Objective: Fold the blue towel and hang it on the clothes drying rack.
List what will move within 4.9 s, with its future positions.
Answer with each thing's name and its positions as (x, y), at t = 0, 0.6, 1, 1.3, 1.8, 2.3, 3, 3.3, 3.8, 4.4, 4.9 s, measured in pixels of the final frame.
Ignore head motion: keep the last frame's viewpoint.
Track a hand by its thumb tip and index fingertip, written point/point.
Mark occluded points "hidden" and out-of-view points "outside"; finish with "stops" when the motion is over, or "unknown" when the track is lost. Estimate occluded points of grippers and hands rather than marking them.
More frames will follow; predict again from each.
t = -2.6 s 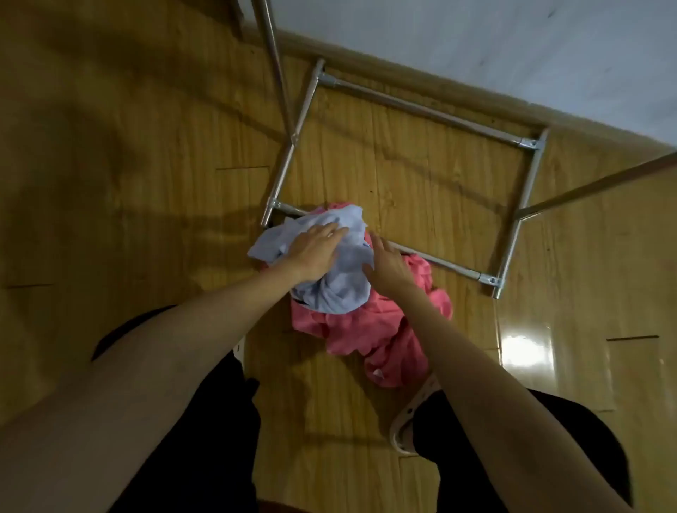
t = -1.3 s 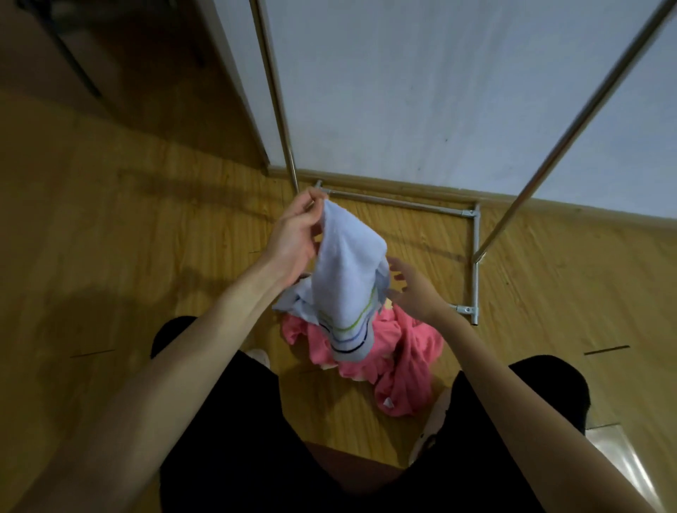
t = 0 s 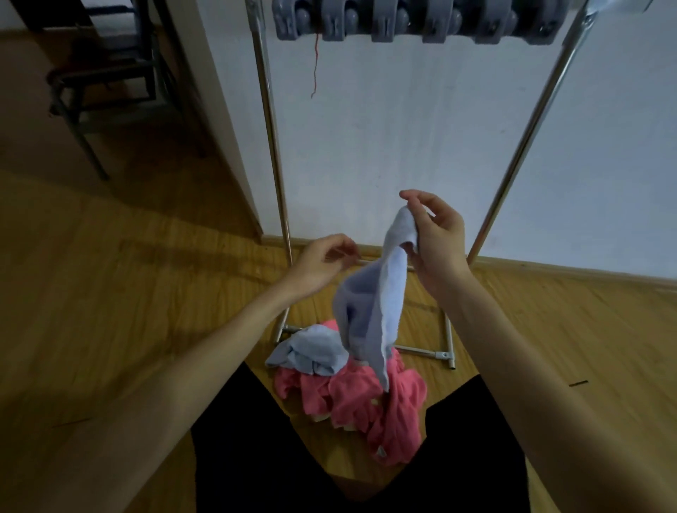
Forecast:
light blue striped towel: (376, 301) (363, 310) (365, 302) (367, 298) (365, 295) (358, 307) (326, 301) (320, 302) (320, 300) (337, 311) (353, 299)
left hand: (350, 262)/(359, 256) (342, 303)/(344, 291) (372, 288)/(345, 297) (368, 298)/(343, 288) (333, 274)/(335, 294) (313, 251)/(334, 255) (300, 216)/(314, 220) (301, 210)/(314, 218) (306, 203)/(319, 207) (267, 242)/(267, 241) (309, 253)/(344, 227)
right hand: (411, 198)/(399, 197) (387, 206)/(375, 196) (383, 206)/(373, 198) (389, 205)/(381, 196) (401, 202)/(392, 195) (397, 249)/(391, 244) (386, 278)/(381, 267) (354, 291)/(344, 291) (326, 299)/(327, 292) (374, 256)/(376, 257) (396, 224)/(410, 205)

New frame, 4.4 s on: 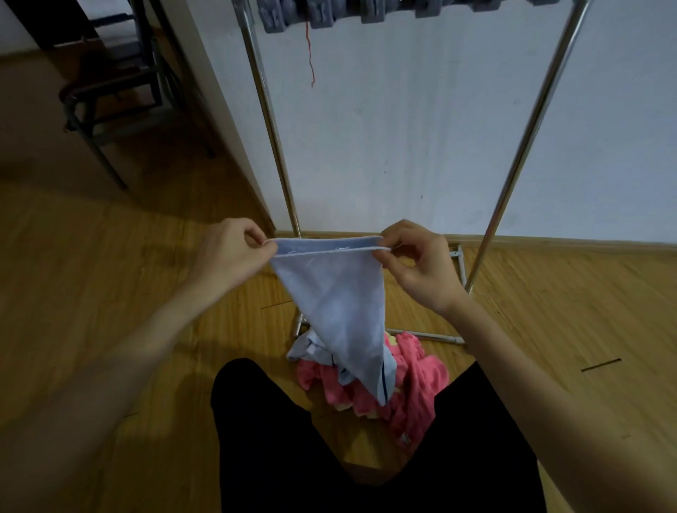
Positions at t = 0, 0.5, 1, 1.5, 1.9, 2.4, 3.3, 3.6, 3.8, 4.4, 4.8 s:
light blue striped towel: (344, 307) (358, 294) (355, 302) (353, 306) (358, 307) (363, 303) (368, 259) (364, 233) (366, 226) (339, 250) (355, 253)
left hand: (270, 242)/(270, 241) (309, 252)/(342, 223) (299, 273)/(343, 269) (313, 269)/(326, 271) (328, 257)/(332, 257) (360, 230)/(350, 235) (359, 159)/(344, 160) (341, 121)/(322, 82) (337, 100)/(334, 87) (327, 182)/(321, 160) (352, 293)/(350, 282)
right hand: (377, 249)/(379, 250) (398, 215)/(410, 194) (386, 219)/(387, 205) (371, 220)/(370, 207) (375, 223)/(375, 220) (382, 230)/(382, 224) (386, 157)/(380, 138) (384, 102)/(374, 83) (391, 90)/(381, 75) (361, 117)/(356, 121) (365, 119)/(360, 126)

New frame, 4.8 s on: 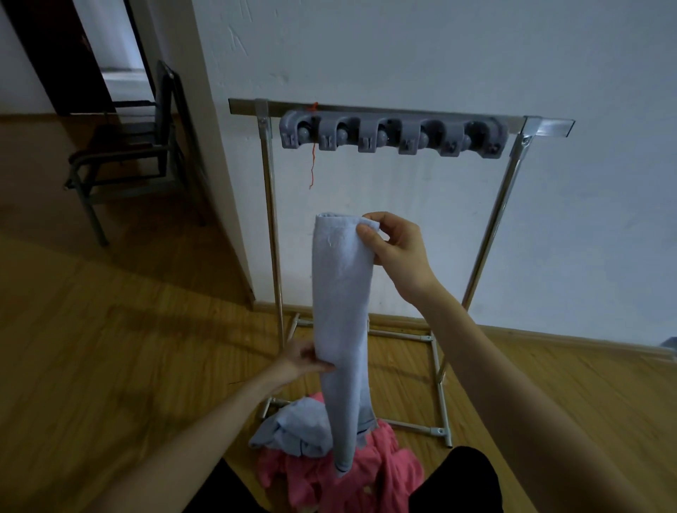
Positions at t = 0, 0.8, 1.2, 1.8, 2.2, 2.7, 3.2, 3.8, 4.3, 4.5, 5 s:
light blue striped towel: (342, 333) (324, 332) (341, 342) (379, 329) (391, 313) (420, 272) (482, 160) (507, 130) (474, 210) (466, 219) (478, 217)
left hand: (335, 372)/(333, 361) (357, 311)/(341, 316) (391, 313)/(381, 320) (410, 313)/(389, 317) (375, 300)/(396, 276) (401, 255)/(421, 257) (438, 160)/(454, 149) (481, 144)/(495, 123) (463, 180)/(488, 160) (461, 196)/(473, 186) (453, 258)/(469, 239)
right hand: (361, 225)/(356, 230) (403, 389)/(409, 387) (392, 360)/(383, 313) (417, 323)/(407, 318) (453, 303)/(449, 284) (479, 276)/(451, 275) (554, 163)/(528, 161) (551, 146)/(544, 135) (524, 193)/(520, 180) (516, 205)/(510, 194) (510, 217)/(503, 203)

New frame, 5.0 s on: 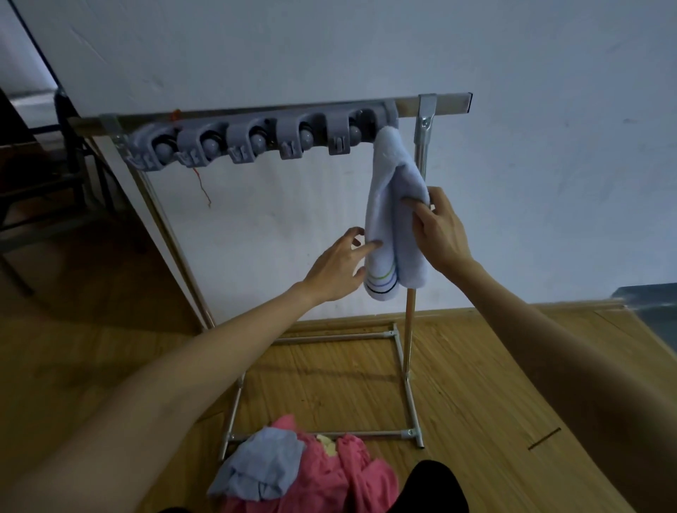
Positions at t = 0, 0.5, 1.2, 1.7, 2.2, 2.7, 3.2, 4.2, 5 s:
light blue striped towel: (395, 212) (382, 210) (379, 219) stops
light blue towel: (260, 464) (260, 464) (260, 464) (260, 464) (260, 464) (217, 408) (225, 405) (256, 445) (251, 422)
left hand: (365, 268)/(378, 243) (356, 281)/(362, 248) (320, 340)/(340, 302) (264, 454)/(276, 407) (222, 497)/(231, 473) (247, 471)/(255, 459) (256, 456)/(254, 458) (238, 427)/(247, 405) (231, 349)/(240, 355)
right hand: (415, 213)/(406, 197) (399, 272)/(390, 253) (392, 334)/(385, 297) (345, 454)/(340, 405) (301, 483)/(294, 450) (279, 481)/(285, 473) (292, 452)/(288, 451) (280, 368)/(279, 376) (279, 336)/(283, 343)

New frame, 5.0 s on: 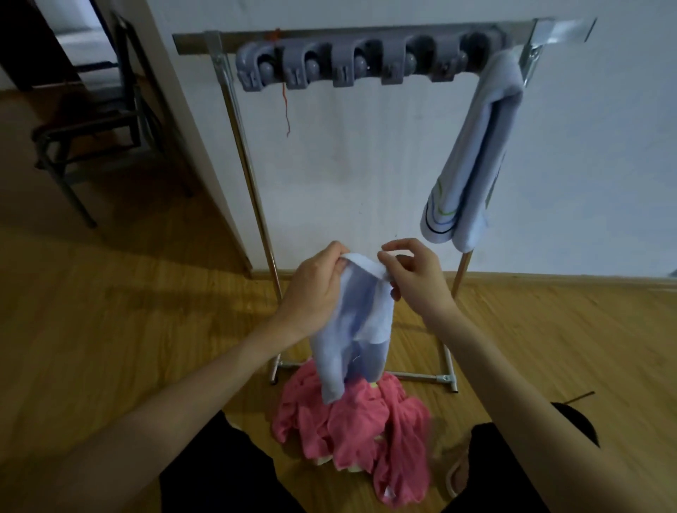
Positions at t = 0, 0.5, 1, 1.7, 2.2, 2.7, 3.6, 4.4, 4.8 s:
light blue towel: (353, 323) (354, 311) (341, 304) (357, 321) (338, 331) (318, 314) (321, 300) (334, 322) (340, 324)
left hand: (343, 256)/(348, 264) (343, 222)/(343, 237) (301, 218)/(298, 240) (335, 297)/(338, 281) (315, 263)/(301, 281) (272, 239)/(284, 240) (280, 215)/(287, 206) (292, 259)/(308, 258) (317, 266)/(351, 246)
right hand: (382, 251)/(384, 259) (371, 276)/(400, 285) (396, 255)/(388, 267) (354, 246)/(344, 250) (372, 264)/(365, 269) (362, 286)/(354, 277) (335, 288)/(348, 296) (380, 269)/(392, 272) (394, 258)/(393, 255)

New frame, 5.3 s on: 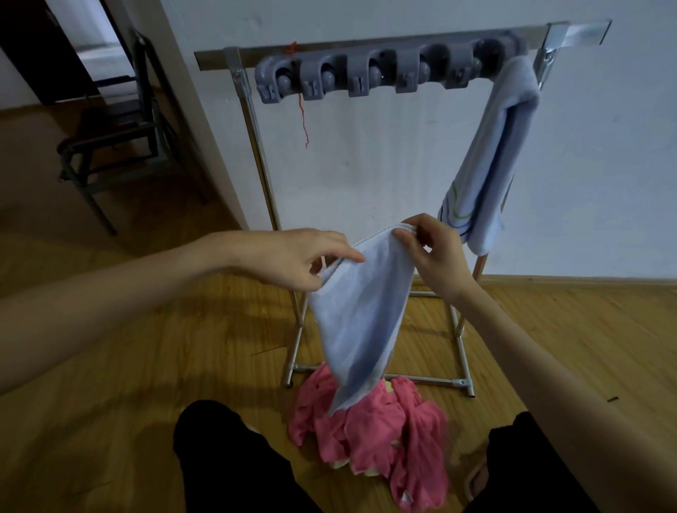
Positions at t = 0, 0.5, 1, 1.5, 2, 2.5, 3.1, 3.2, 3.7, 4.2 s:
light blue towel: (363, 312) (366, 328) (368, 295) (357, 300) (353, 310) (360, 301) (369, 290) (371, 286) (362, 301) (393, 292)
left hand: (327, 277)/(366, 258) (340, 275)/(340, 273) (356, 189)/(361, 189) (355, 178)/(357, 182) (351, 188)/(347, 191) (360, 183)/(353, 183) (346, 182)/(344, 178) (353, 169)/(351, 167) (344, 265)/(343, 243) (373, 324)/(373, 321)
right hand: (399, 229)/(401, 237) (386, 241)/(389, 246) (397, 190)/(396, 189) (383, 172)/(381, 167) (384, 197)/(375, 192) (390, 196)/(386, 180) (396, 176)/(383, 167) (397, 176)/(383, 174) (379, 183)/(366, 187) (443, 183)/(432, 190)

